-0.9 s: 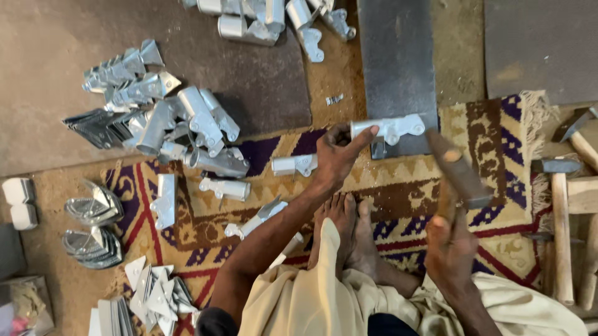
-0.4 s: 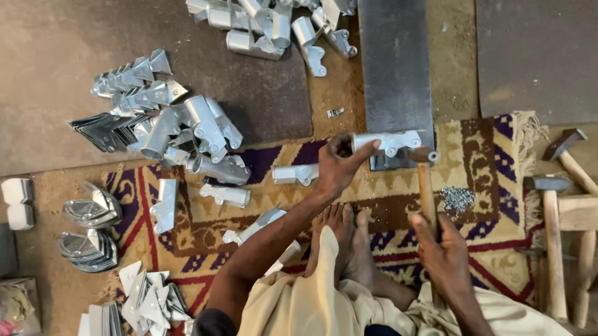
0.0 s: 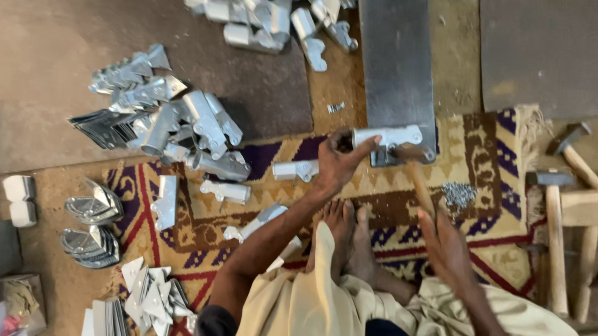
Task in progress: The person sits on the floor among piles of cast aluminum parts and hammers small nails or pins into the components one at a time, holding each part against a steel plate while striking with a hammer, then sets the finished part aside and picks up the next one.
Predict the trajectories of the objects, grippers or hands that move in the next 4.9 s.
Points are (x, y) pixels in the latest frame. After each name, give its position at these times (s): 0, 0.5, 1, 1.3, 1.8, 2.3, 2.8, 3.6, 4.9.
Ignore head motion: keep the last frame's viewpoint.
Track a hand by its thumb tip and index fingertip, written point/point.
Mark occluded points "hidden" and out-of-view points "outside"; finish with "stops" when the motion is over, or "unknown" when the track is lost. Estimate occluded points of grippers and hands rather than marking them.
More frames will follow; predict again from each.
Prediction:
wooden-handled cross-peen hammer: (420, 185) (440, 166) (440, 166) (440, 166) (440, 166) (428, 173) (434, 191) (436, 181) (424, 168)
aluminum tube bracket with lobed flange: (387, 138) (310, 150) (320, 152) (320, 153) (335, 145) (364, 144) (375, 145) (377, 143) (319, 130)
left hand: (376, 142)/(365, 140) (286, 113)/(298, 119) (320, 124)/(314, 121) (319, 128)/(303, 123) (335, 130)/(330, 129) (365, 132)/(354, 138) (382, 132)/(364, 140) (387, 134)/(363, 135) (309, 115)/(316, 113)
right hand: (424, 216)/(427, 228) (437, 196)/(427, 203) (456, 202)/(461, 203) (466, 210)/(473, 210) (396, 163)/(412, 138) (419, 202)/(430, 207) (434, 222)/(425, 233) (427, 207)/(437, 210) (490, 189)/(491, 185)

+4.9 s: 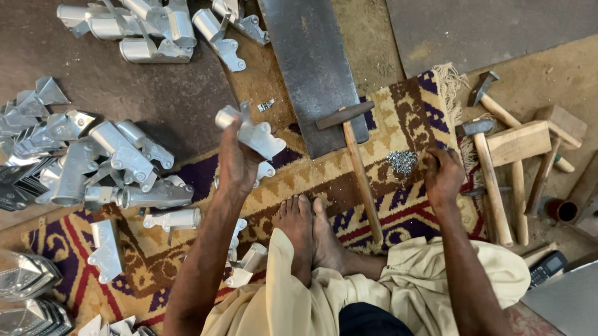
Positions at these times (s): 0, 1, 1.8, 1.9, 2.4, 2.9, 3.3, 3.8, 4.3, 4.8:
wooden-handled cross-peen hammer: (356, 157) (356, 157) (373, 158) (366, 165) (364, 161) (377, 160) (416, 197) (354, 154) (354, 165) (354, 165)
aluminum tube bracket with lobed flange: (250, 133) (266, 125) (290, 120) (292, 120) (295, 118) (294, 121) (294, 119) (231, 114) (178, 65) (185, 53)
left hand: (234, 120)/(245, 115) (262, 117)/(265, 108) (294, 112)/(289, 111) (296, 112)/(289, 111) (302, 109)/(295, 112) (302, 109)/(296, 111) (303, 109)/(294, 111) (220, 101)/(225, 100) (159, 43)/(178, 45) (245, 177)/(251, 164)
right hand: (427, 150)/(427, 146) (336, 142)/(362, 111) (379, 182)/(377, 198) (378, 188)/(375, 205) (376, 188)/(377, 195) (376, 188)/(382, 185) (382, 200)/(375, 195) (358, 167)/(353, 184) (399, 182)/(402, 190) (414, 180)/(427, 172)

